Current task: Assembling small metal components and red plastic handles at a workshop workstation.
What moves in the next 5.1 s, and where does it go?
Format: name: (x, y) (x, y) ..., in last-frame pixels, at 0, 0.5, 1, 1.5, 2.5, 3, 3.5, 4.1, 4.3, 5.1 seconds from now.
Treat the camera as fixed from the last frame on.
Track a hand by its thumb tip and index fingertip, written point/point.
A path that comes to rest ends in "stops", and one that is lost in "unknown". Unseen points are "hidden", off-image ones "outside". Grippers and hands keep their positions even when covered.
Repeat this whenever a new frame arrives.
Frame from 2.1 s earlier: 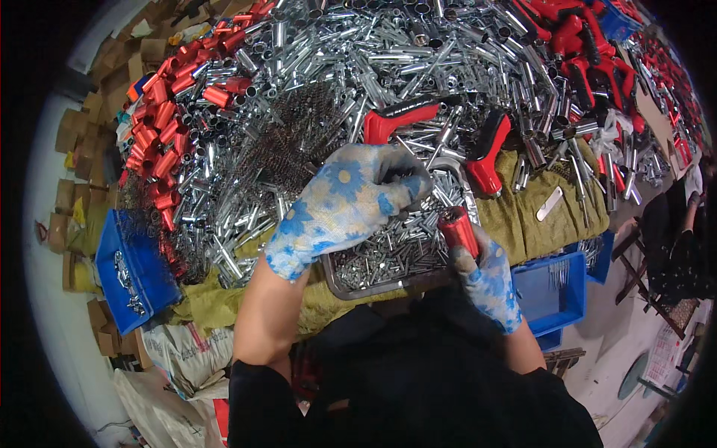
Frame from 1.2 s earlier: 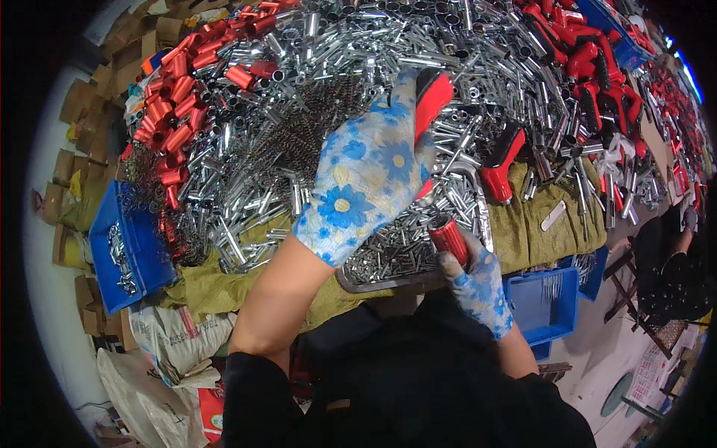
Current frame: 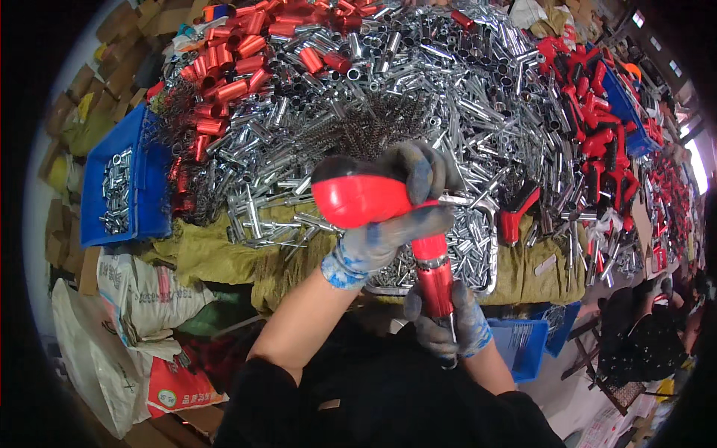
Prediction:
red and black plastic handle: (381, 199) (414, 210) (374, 252) (492, 150) (560, 192) (605, 302) (576, 317) (543, 286) (546, 285) hidden
steel barrel assembly with red collar: (438, 293) (444, 279) (409, 314) (446, 263) (476, 272) (549, 277) (547, 274) (511, 267) (503, 264) hidden
left hand: (443, 223)/(425, 189) (403, 160)/(424, 171) (418, 163)/(419, 148) (493, 167)/(482, 160) (541, 208)/(542, 207) (472, 162)/(471, 150) (482, 185)/(488, 166) (411, 252)/(420, 217) (271, 179)/(280, 152) (123, 165)/(116, 159)
right hand: (465, 282)/(407, 310) (453, 280)/(424, 296) (426, 306)/(405, 311) (426, 281)/(425, 257) (455, 275)/(455, 272) (557, 273)/(519, 247) (555, 264)/(528, 236) (491, 255)/(474, 242) (463, 248)/(457, 243) (467, 258)/(468, 244)

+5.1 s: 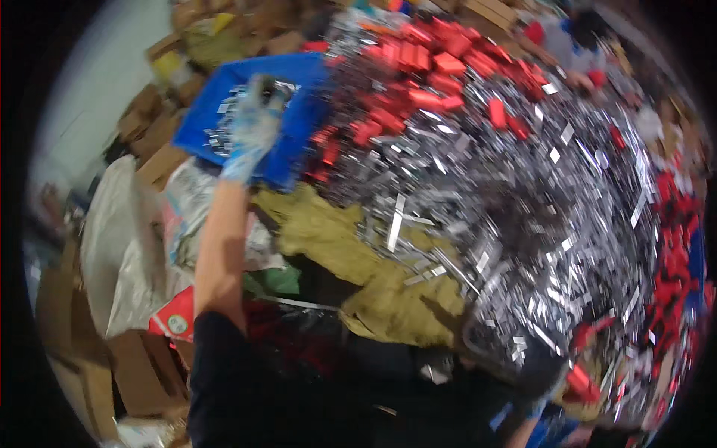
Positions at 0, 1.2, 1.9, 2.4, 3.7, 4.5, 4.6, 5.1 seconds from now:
red and black plastic handle: hidden (602, 403) (525, 410) hidden hidden hidden (453, 381) (251, 392)
steel barrel assembly with red collar: hidden (564, 377) (474, 384) hidden hidden hidden hidden (288, 381)
short threaded steel nozzle: (269, 87) (524, 350) (446, 371) hidden hidden hidden hidden (310, 379)
left hand: (281, 99)/(275, 89) (522, 372)/(561, 314) (445, 385)/(449, 376) (438, 315)/(434, 306) (438, 389)/(440, 375) (447, 390)/(445, 377) (447, 393)/(445, 378) (279, 418)/(280, 390)
right hand: (545, 348)/(550, 337) (542, 365)/(542, 358) (527, 418)/(523, 401) (454, 373)/(461, 363) (422, 363)/(426, 350) (432, 358)/(436, 347) (441, 353)/(446, 343) (445, 349)/(451, 340)

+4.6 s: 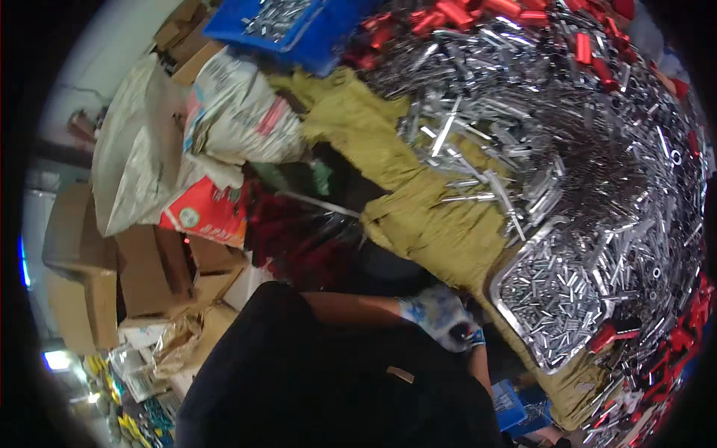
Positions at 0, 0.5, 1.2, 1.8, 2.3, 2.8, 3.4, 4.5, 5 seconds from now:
red and black plastic handle: (462, 333) (222, 300) hidden hidden hidden hidden hidden hidden hidden
slotted steel inner tube: hidden hidden hidden (518, 314) (523, 305) (518, 305) (567, 302) (588, 292) (577, 274)
left hand: (451, 344)/(454, 326) (246, 338)/(255, 303) (425, 176)/(411, 164) (506, 292)/(512, 269) (462, 125)/(456, 125) (462, 129)/(462, 129) (470, 204)/(473, 190) (525, 295)/(537, 265) (538, 295)/(549, 264)
right hand: (458, 294)/(466, 284) (464, 292)/(473, 283) (459, 304)/(459, 299) (540, 317)/(533, 305) (547, 309)/(535, 303) (535, 305)/(528, 299) (578, 312)/(575, 296) (599, 301)/(592, 283) (592, 301)/(574, 238)

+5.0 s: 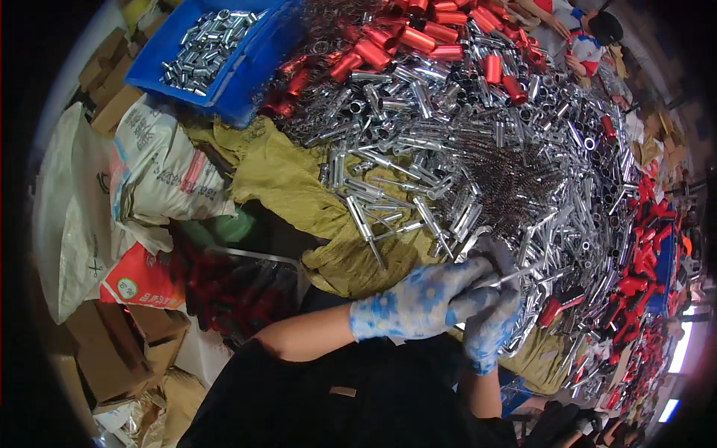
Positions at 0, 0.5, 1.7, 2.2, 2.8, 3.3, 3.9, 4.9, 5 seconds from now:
slotted steel inner tube: (510, 276) hidden (457, 315) (488, 362) (496, 368) hidden hidden hidden hidden
thin steel firing pin: hidden hidden hidden hidden hidden hidden hidden (478, 396) (493, 392)
left hand: (480, 301)/(483, 273) (378, 237)/(378, 199) (456, 334)/(454, 305) (475, 366)/(493, 347) (488, 372)/(496, 357) (465, 289)/(454, 259) (474, 296)/(459, 273) (498, 324)/(481, 299) (507, 344)/(495, 330)
right hand: (529, 294)/(500, 245) (408, 248)/(409, 239) (476, 327)/(477, 313) (493, 371)/(491, 360) (470, 397)/(463, 384) (457, 393)/(458, 394) (460, 386)/(466, 387) (482, 399)/(477, 395) (502, 398)/(495, 389)

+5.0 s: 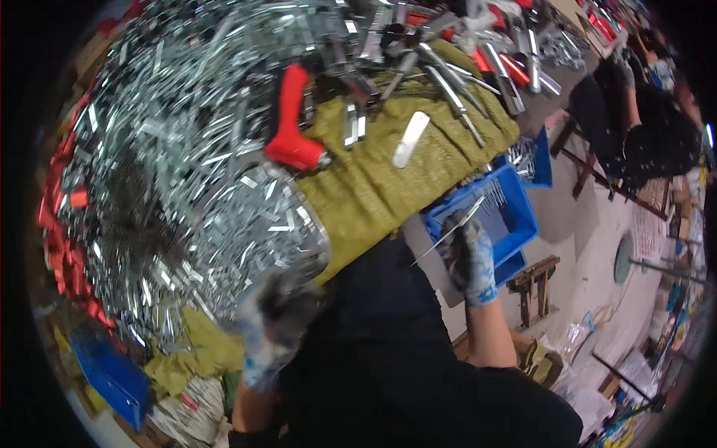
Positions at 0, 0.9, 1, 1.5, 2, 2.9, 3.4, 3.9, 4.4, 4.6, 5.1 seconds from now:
slotted steel inner tube: hidden (214, 320) (213, 317) (221, 307) (218, 307) (236, 295) (237, 300) (233, 296) (253, 256) stops
thin steel firing pin: (450, 231) (285, 218) (270, 228) (259, 237) (246, 255) (249, 257) (261, 265) hidden hidden hidden hidden
left hand: (284, 285)/(280, 271) (216, 335)/(215, 327) (214, 332)/(215, 324) (221, 325)/(222, 315) (224, 327)/(219, 314) (226, 315)/(243, 323) (228, 322)/(231, 313) (226, 313)/(241, 312) (247, 273)/(253, 271) (250, 273)/(257, 273) (247, 273)/(253, 268)
right hand: (466, 225)/(453, 221) (285, 203)/(290, 186) (265, 213)/(273, 196) (253, 228)/(257, 209) (238, 245)/(249, 228) (242, 271)/(242, 242) (255, 274)/(256, 261) (234, 272)/(236, 257) (336, 1)/outside outside outside

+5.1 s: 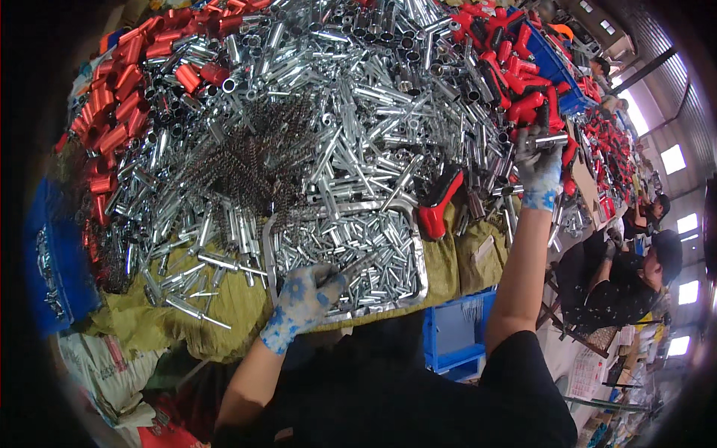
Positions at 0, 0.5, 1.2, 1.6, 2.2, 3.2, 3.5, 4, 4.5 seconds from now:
slotted steel inner tube: (353, 269) (330, 313) (314, 338) (316, 339) (318, 340) (314, 332) (323, 330) (314, 332) hidden
wide chrome outer sleeve: (549, 141) (397, 292) (346, 333) (346, 329) (345, 326) (354, 306) (362, 300) (351, 306) (348, 315)
left hand: (344, 280)/(337, 279) (313, 326)/(308, 318) (311, 334)/(319, 312) (317, 327)/(316, 308) (340, 349)/(329, 324) (333, 343)/(317, 321) (325, 340)/(319, 332) (304, 314)/(318, 315) (324, 330)/(324, 312)
right hand: (556, 136)/(540, 126) (417, 298)/(407, 283) (377, 316)/(360, 306) (368, 298)/(349, 296) (357, 281)/(338, 296) (404, 249)/(377, 242) (392, 266)/(389, 243) (372, 283)/(376, 262) (362, 291)/(366, 265)

